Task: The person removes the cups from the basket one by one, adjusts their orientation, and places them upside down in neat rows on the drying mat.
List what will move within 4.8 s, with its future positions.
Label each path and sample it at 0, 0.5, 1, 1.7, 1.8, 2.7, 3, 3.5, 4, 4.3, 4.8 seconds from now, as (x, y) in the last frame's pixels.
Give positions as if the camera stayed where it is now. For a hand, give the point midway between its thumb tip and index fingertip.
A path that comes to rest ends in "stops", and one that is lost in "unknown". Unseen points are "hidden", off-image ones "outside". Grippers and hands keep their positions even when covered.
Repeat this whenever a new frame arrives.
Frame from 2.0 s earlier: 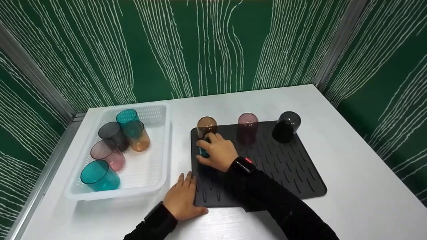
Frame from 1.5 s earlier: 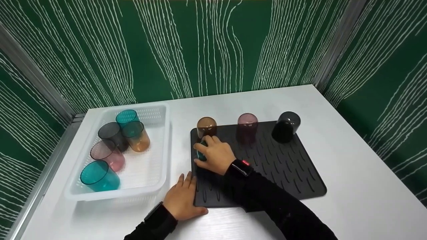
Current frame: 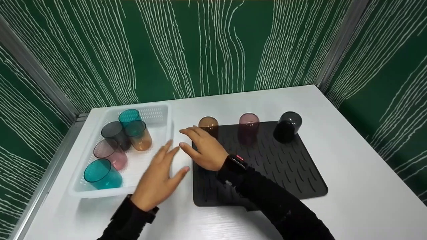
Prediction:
teal plastic cup: (103, 175) (103, 175) (103, 175) (111, 175) (111, 175) (135, 138) (146, 129) (175, 137) (189, 141) (200, 143) (237, 139)
left hand: (192, 157) (151, 143) (122, 154) (120, 174) (119, 173) (138, 145) (146, 139) (172, 141) (190, 147) (199, 152) (210, 171)
right hand: (189, 137) (174, 144) (173, 150) (173, 151) (173, 152) (171, 152) (176, 133) (190, 123) (203, 126) (209, 129) (243, 124)

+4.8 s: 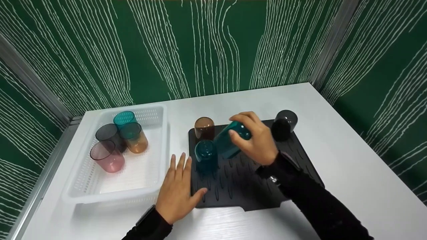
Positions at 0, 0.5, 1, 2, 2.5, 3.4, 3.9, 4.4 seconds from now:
teal plastic cup: (232, 139) (249, 141) (247, 149) stops
left hand: (206, 172) (211, 186) (210, 190) unknown
right hand: (238, 124) (253, 129) (248, 138) (244, 140) (241, 132) (187, 138) (172, 151) (170, 157)

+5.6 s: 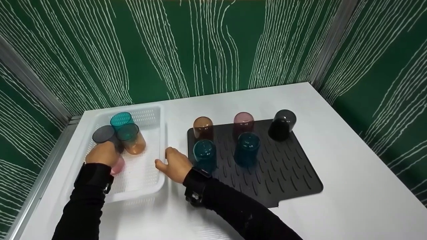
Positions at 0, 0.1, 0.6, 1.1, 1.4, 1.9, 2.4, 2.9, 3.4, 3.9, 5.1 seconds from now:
pink plastic cup: (113, 163) (114, 163) (123, 154) (139, 136) (155, 134) (170, 140) (183, 145) (215, 136) (267, 125) (282, 137) (286, 146)
left hand: (126, 155) (126, 156) (129, 145) (144, 134) (155, 133) (168, 139) (184, 147) (203, 167) (209, 180) (210, 187) (209, 186)
right hand: (170, 159) (170, 160) (169, 159) (173, 135) (181, 120) (187, 125) (199, 128) (227, 121) (276, 112) (284, 126) (288, 133)

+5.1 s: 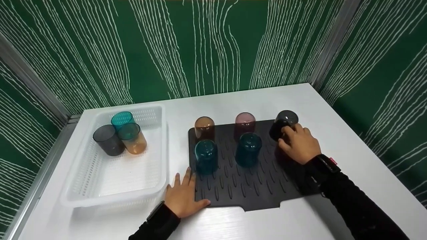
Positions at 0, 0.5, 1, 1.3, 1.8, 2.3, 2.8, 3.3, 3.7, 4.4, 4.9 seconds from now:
amber plastic cup: (133, 138) (133, 138) (133, 138) (133, 138) (134, 138) (134, 137) (135, 137) (137, 141) (142, 144) (146, 120) (183, 127)
left hand: (211, 186) (212, 183) (213, 163) (193, 146) (163, 126) (152, 127) (148, 138) (148, 140) (150, 138) (158, 124) (180, 131)
right hand: (290, 134) (288, 130) (266, 120) (232, 119) (188, 131) (171, 154) (171, 160) (172, 161) (172, 161) (174, 142) (202, 117)

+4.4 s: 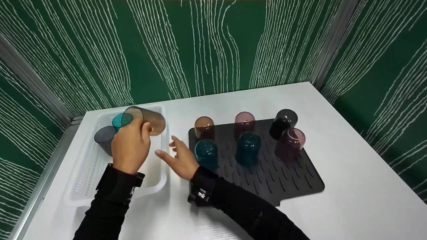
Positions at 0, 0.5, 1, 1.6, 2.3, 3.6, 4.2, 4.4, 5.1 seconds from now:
amber plastic cup: (145, 121) (180, 127) (198, 139) (209, 141) (207, 167) (204, 181) (203, 186) stops
left hand: (157, 124) (179, 131) (196, 146) (207, 153) (206, 180) (207, 185) (202, 169) (187, 153) (148, 122)
right hand: (174, 142) (201, 117) (214, 127) (221, 129) (213, 158) (203, 178) (198, 157) (193, 145) (171, 128)

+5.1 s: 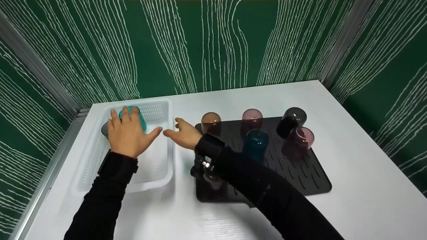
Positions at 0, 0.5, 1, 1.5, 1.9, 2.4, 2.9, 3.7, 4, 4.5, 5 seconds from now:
dark gray plastic cup: (107, 131) (107, 131) (107, 131) (118, 133) (123, 136) (138, 129) hidden (202, 128) (213, 132) (242, 142) (259, 161)
left hand: (156, 117) (148, 115) (139, 125) (132, 134) (135, 133) (148, 122) (160, 117) (193, 137) (205, 149) (218, 172) (215, 186)
right hand: (179, 123) (177, 142) (178, 149) (178, 150) (179, 149) (179, 148) (187, 106) (208, 106) (220, 111) (247, 129) (257, 150)

